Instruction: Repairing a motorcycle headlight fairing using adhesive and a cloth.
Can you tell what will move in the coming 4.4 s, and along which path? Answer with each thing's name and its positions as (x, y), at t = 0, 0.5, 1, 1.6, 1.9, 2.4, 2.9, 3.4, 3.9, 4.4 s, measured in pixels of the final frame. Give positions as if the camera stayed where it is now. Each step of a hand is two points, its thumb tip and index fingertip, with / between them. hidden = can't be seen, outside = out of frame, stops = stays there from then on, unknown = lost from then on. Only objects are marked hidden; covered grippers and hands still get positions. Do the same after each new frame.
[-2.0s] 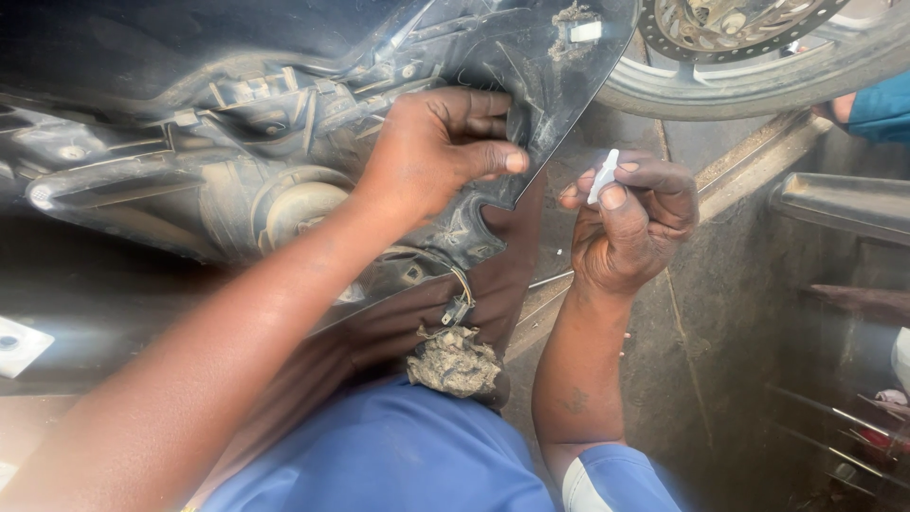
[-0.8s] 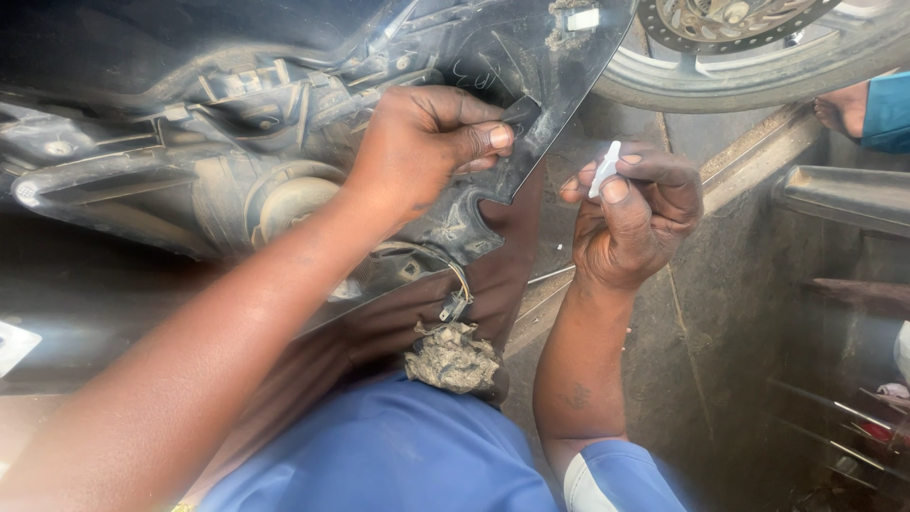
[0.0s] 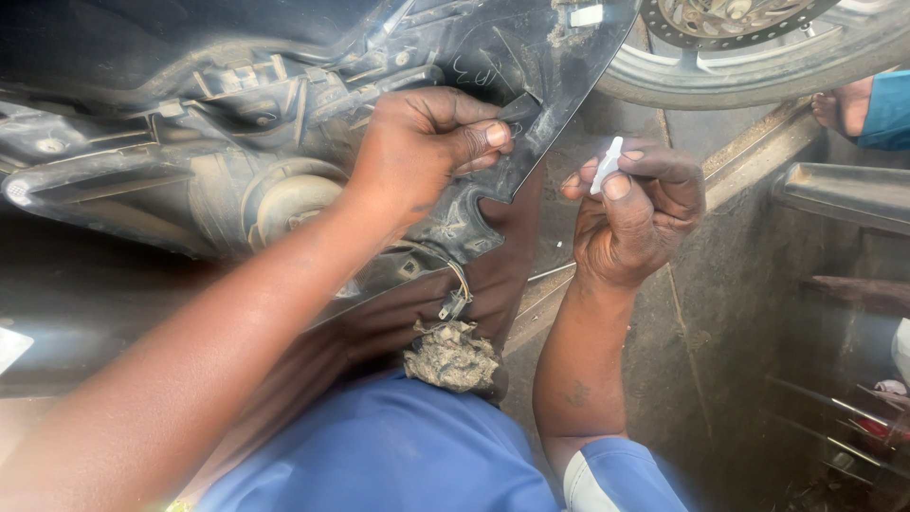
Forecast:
small white glue tube: (606, 165) (597, 164) (600, 164) (597, 163) (598, 164) (598, 164) (597, 165) (595, 166) (619, 146) (628, 131)
left hand: (501, 132)/(506, 120) (505, 132)/(510, 123) (493, 122)/(500, 120) (495, 114)/(500, 116) (502, 124)/(505, 122) (509, 131)/(509, 126) (515, 136)/(513, 127) (514, 135)/(513, 130) (513, 140)/(510, 132) (507, 141)/(504, 144)
right hand: (617, 174)/(631, 157) (611, 174)/(622, 157) (611, 174)/(626, 157) (611, 172)/(624, 155) (609, 175)/(623, 158) (609, 175)/(623, 158) (608, 176)/(619, 160) (606, 175)/(619, 158) (636, 159)/(650, 140) (654, 145)/(664, 132)

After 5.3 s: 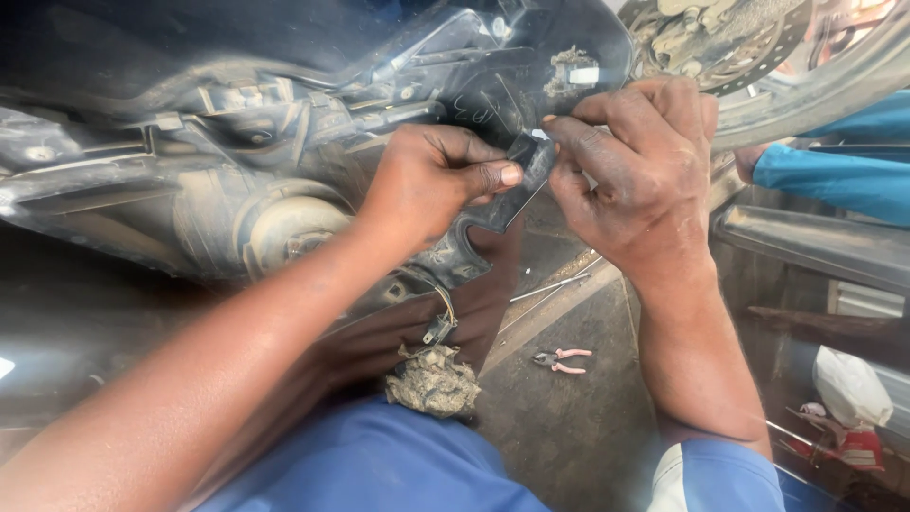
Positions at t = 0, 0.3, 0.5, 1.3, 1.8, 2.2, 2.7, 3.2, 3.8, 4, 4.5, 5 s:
small white glue tube: (546, 137) (542, 133) (538, 137) (537, 140) (537, 134) (535, 131) (540, 138) (546, 149) (548, 192) (536, 182) stops
left hand: (518, 172)/(512, 167) (520, 172)/(513, 169) (519, 171)/(512, 169) (520, 178)/(508, 175) (519, 180)/(506, 177) (518, 180)/(507, 175) (516, 179)/(508, 173) (516, 183)/(505, 177) (515, 181)/(504, 176) (513, 183)/(501, 179) (513, 186)/(502, 183) (514, 189)/(500, 187)
right hand: (573, 156)/(554, 131) (573, 155)/(555, 130) (571, 155)/(546, 130) (551, 156)/(531, 127) (555, 144)/(538, 124) (550, 139)/(538, 115) (561, 146)/(544, 115) (568, 155)/(564, 132) (561, 192)/(579, 182) (564, 187)/(568, 164) (549, 184)/(539, 140) (552, 186)/(543, 156)

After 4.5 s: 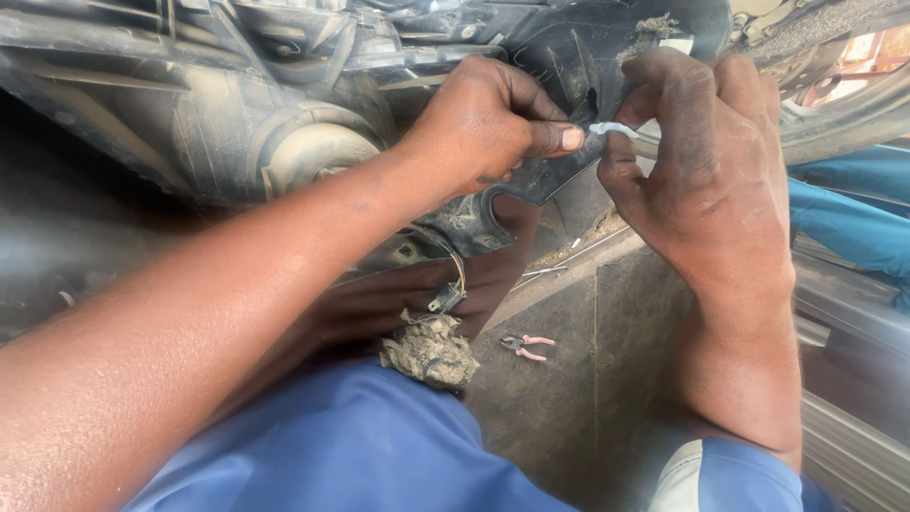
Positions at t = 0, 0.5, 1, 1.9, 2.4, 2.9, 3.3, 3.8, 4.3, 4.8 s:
small white glue tube: (614, 129) (616, 129) (617, 132) (601, 138) (757, 143) (698, 191) (677, 196) (665, 197) (658, 196) (665, 105)
left hand: (578, 139)/(561, 135) (578, 142)/(559, 140) (578, 144)/(561, 143) (576, 144)/(558, 140) (582, 144)/(568, 138) (579, 138)/(570, 131) (583, 134)/(573, 127) (582, 137)/(574, 127) (580, 138)/(575, 119) (576, 134)/(566, 123)
right hand: (629, 139)/(650, 78) (631, 142)/(647, 99) (629, 140)/(642, 126) (622, 139)/(631, 138) (765, 160)/(760, 168) (700, 211)/(692, 193) (685, 209)/(680, 194) (675, 214)/(671, 203) (667, 212)/(668, 198) (667, 120)/(688, 92)

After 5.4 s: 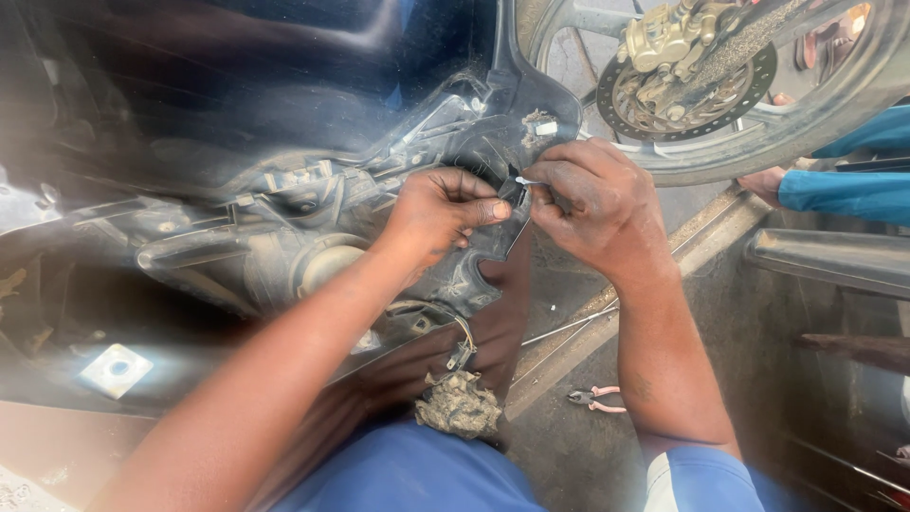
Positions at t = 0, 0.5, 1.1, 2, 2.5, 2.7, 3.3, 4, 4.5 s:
small white glue tube: (528, 181) (516, 180) (517, 180) (576, 153) (620, 185) (617, 189) (617, 189) (602, 189) (655, 100)
right hand: (536, 187)/(532, 170) (527, 188)/(524, 169) (528, 189)/(527, 172) (567, 169)/(568, 161) (630, 192)/(632, 182) (630, 196)/(632, 186) (626, 199)/(628, 188) (607, 199)/(620, 189) (661, 119)/(675, 109)

